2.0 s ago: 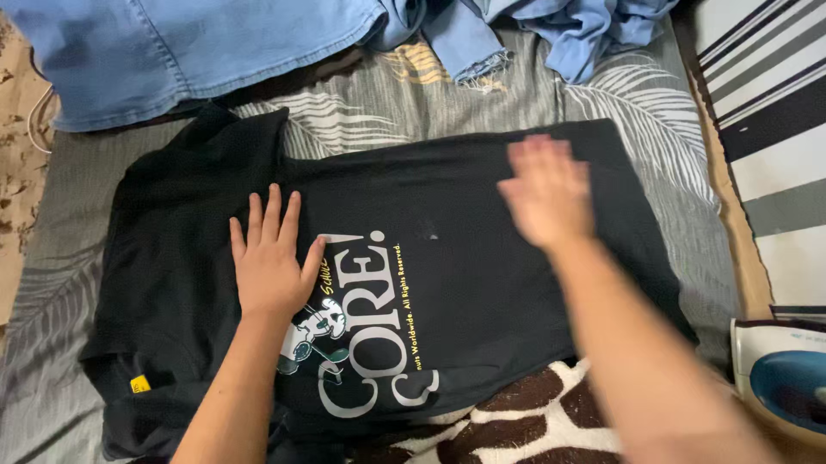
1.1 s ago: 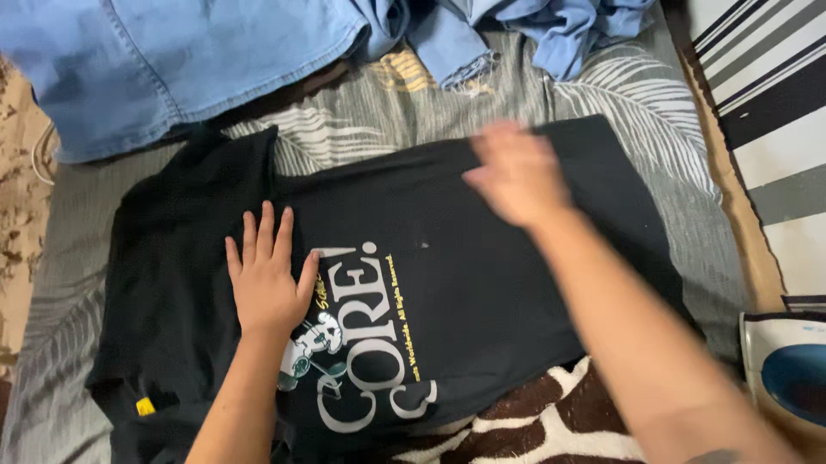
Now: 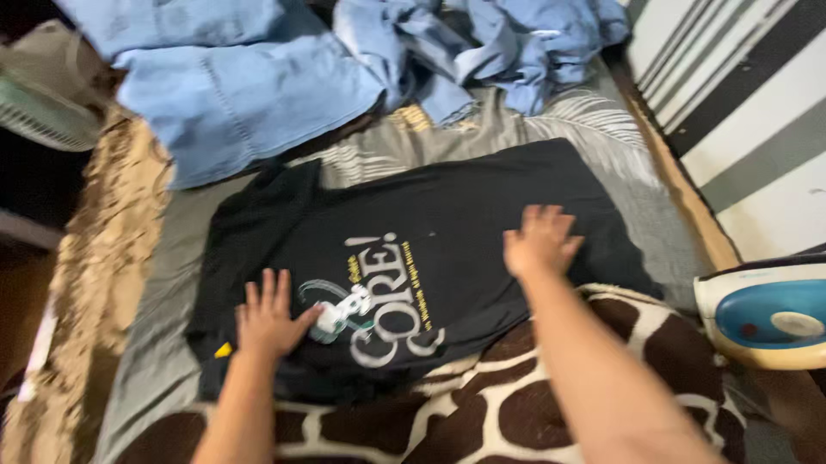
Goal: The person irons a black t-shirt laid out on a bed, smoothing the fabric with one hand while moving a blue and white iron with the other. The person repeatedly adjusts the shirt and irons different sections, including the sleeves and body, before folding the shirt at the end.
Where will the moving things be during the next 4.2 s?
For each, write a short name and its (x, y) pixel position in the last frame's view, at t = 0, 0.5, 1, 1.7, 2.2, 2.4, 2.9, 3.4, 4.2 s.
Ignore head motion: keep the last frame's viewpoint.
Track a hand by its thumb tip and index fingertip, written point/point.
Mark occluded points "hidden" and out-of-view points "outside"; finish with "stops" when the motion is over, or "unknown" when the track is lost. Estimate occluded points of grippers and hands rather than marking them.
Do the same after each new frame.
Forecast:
blue and white iron: (774, 316) (774, 316) hidden hidden hidden hidden hidden outside (458, 272)
black printed t-shirt: (403, 268) (403, 268) (403, 268) (367, 237) (369, 235) (406, 245) (406, 245) (406, 245) (398, 269)
left hand: (321, 308)/(281, 266) (205, 336)/(167, 293) (244, 333)/(227, 294) (246, 328)/(226, 290) (241, 326)/(217, 290) (247, 328)/(226, 291) (235, 333)/(223, 289) (453, 326)/(448, 284) (375, 350)/(349, 344)
right hand: (507, 230)/(536, 200) (330, 334)/(337, 291) (306, 255)/(311, 221) (223, 214)/(226, 210) (218, 299)/(194, 277) (330, 245)/(321, 213) (671, 147)/(712, 140) (803, 304)/outside (457, 274)/(433, 262)

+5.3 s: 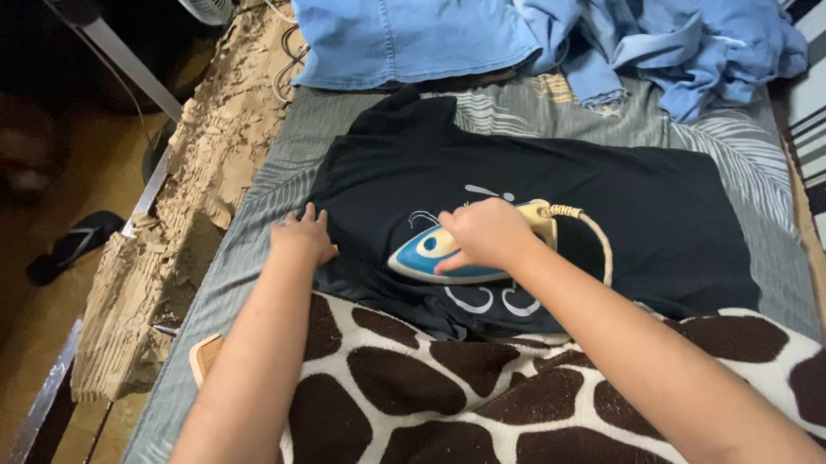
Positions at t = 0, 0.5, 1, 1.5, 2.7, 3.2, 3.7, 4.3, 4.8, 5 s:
blue and white iron: (467, 245) (446, 237) (460, 238) (527, 233) (631, 251) (671, 257) (722, 268) (751, 273) (717, 263) (692, 266)
left hand: (337, 252)/(323, 209) (320, 228)/(315, 196) (365, 240)/(368, 206) (369, 251)/(363, 207) (471, 279)/(448, 229) (469, 278)/(449, 229) (475, 275)/(454, 226) (482, 277)/(477, 231) (485, 275)/(475, 227) (487, 273)/(473, 233)
right hand: (439, 275)/(461, 232) (418, 265)/(437, 221) (430, 261)/(456, 221) (491, 234)/(529, 204) (594, 257)/(634, 226) (641, 265)/(678, 232) (687, 265)/(741, 247) (705, 270)/(763, 259) (672, 257)/(723, 238) (652, 274)/(697, 247)

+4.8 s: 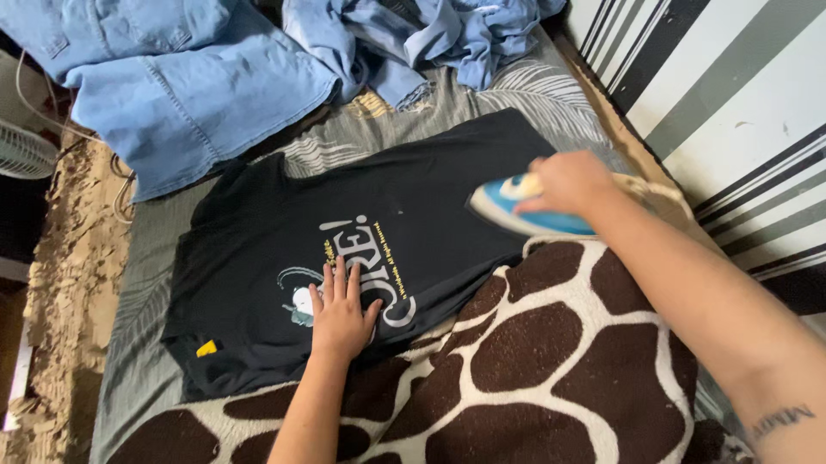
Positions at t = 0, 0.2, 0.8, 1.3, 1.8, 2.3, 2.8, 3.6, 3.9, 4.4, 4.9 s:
blue and white iron: (549, 206) (535, 217) (561, 210) (551, 222) (508, 237) (469, 242) (444, 235) (375, 241) (379, 278) (349, 259) (362, 313)
left hand: (381, 301)/(353, 262) (382, 299)/(355, 269) (387, 302)/(358, 260) (388, 303)/(360, 260) (385, 299)/(358, 259) (375, 293)/(356, 259) (361, 285)/(319, 262) (332, 337)/(269, 281) (329, 344)/(263, 287) (329, 343)/(258, 287) (280, 314)/(270, 284)
right hand: (515, 217)/(546, 184) (509, 237)/(533, 199) (531, 215)/(563, 185) (518, 231)/(556, 200) (477, 252)/(507, 217) (436, 260)/(464, 224) (409, 249)/(440, 215) (336, 248)/(367, 216) (361, 308)/(377, 259) (324, 275)/(347, 231) (341, 327)/(360, 281)

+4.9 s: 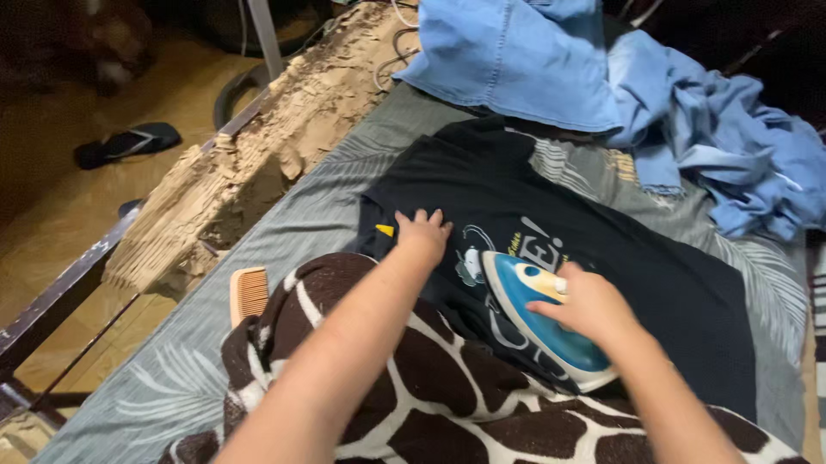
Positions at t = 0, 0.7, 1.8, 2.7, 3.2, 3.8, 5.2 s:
blue and white iron: (545, 313) (484, 221) (466, 249) (425, 220) (421, 219) (395, 204) (471, 223)
left hand: (442, 246)/(452, 220) (410, 229)/(408, 201) (368, 238)/(370, 193) (358, 235)/(350, 188) (357, 231)/(338, 178) (357, 231)/(341, 180) (372, 193)/(370, 181)
right hand: (526, 308)/(558, 289) (480, 199)/(499, 195) (459, 229)/(481, 220) (417, 204)/(431, 190) (414, 209)/(425, 192) (382, 184)/(409, 179) (464, 203)/(489, 200)

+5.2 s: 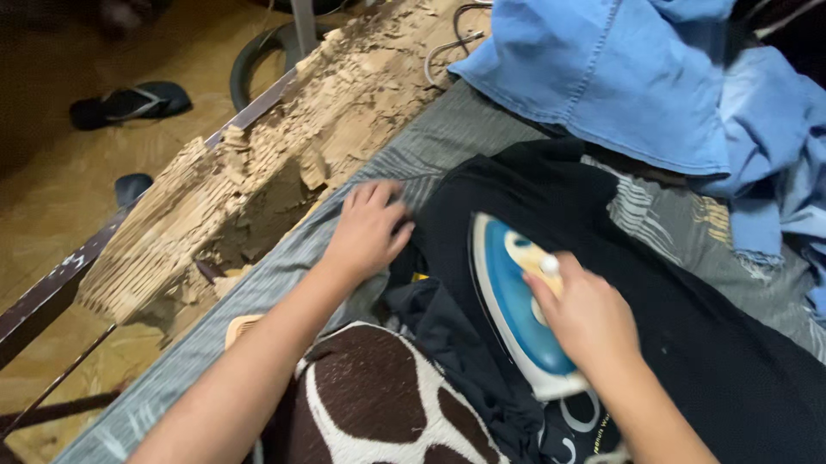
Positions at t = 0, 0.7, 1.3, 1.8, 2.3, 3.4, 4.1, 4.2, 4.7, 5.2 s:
blue and white iron: (529, 300) (561, 322) (523, 215) (531, 324) (513, 235) (576, 372) (610, 330) (613, 361) (640, 291) (645, 352)
black printed t-shirt: (594, 316) (606, 308) (603, 313) (596, 311) (632, 354) stops
left hand: (407, 232)/(407, 215) (478, 164)/(471, 154) (467, 163)/(465, 149) (460, 168)/(449, 162) (426, 150)/(443, 122) (507, 253)/(523, 214) (537, 272)/(545, 227) (538, 271)/(545, 226) (539, 269)/(546, 225) (571, 310)/(580, 260)
right hand: (526, 276)/(556, 272) (561, 305)/(588, 286) (520, 180)/(550, 183) (527, 306)/(551, 292) (509, 201)/(538, 205) (585, 349)/(603, 322) (624, 303)/(642, 280) (625, 336)/(644, 309) (665, 258)/(686, 250) (668, 326)/(685, 309)

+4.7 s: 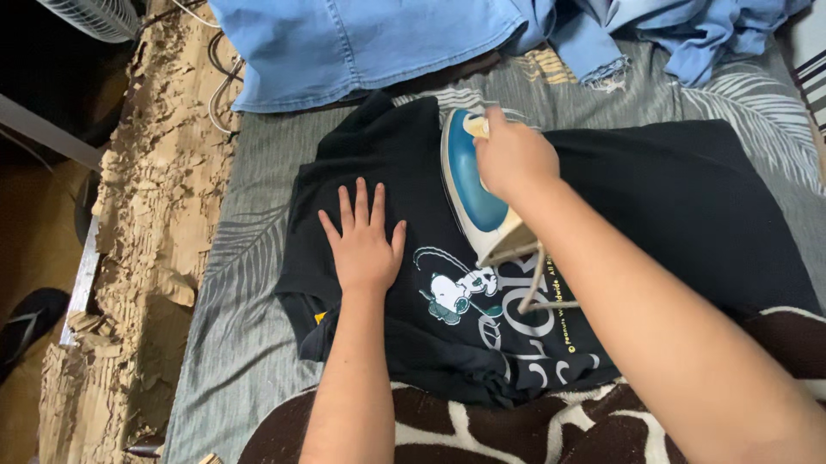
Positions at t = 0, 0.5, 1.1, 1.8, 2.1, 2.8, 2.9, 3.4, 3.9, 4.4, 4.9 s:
blue and white iron: (484, 180) (513, 232) (596, 210) (510, 139) (619, 152) (480, 144) (484, 145) (704, 197) (698, 240) (667, 184) (742, 256)
left hand: (402, 223)/(378, 184) (451, 235)/(427, 190) (459, 234)/(435, 187) (462, 230)/(421, 169) (462, 229)/(422, 173) (450, 221)/(408, 168) (450, 223)/(408, 169) (452, 226)/(420, 173) (451, 227)/(426, 180) (448, 226)/(429, 181) (540, 237)/(518, 189)
right hand: (478, 141)/(492, 119) (512, 198)/(519, 172) (604, 209)/(594, 171) (514, 135)/(518, 104) (631, 142)/(634, 111) (489, 136)/(493, 106) (491, 140)/(495, 110) (701, 183)/(734, 162) (699, 232)/(736, 212) (663, 164)/(702, 155) (745, 235)/(785, 238)

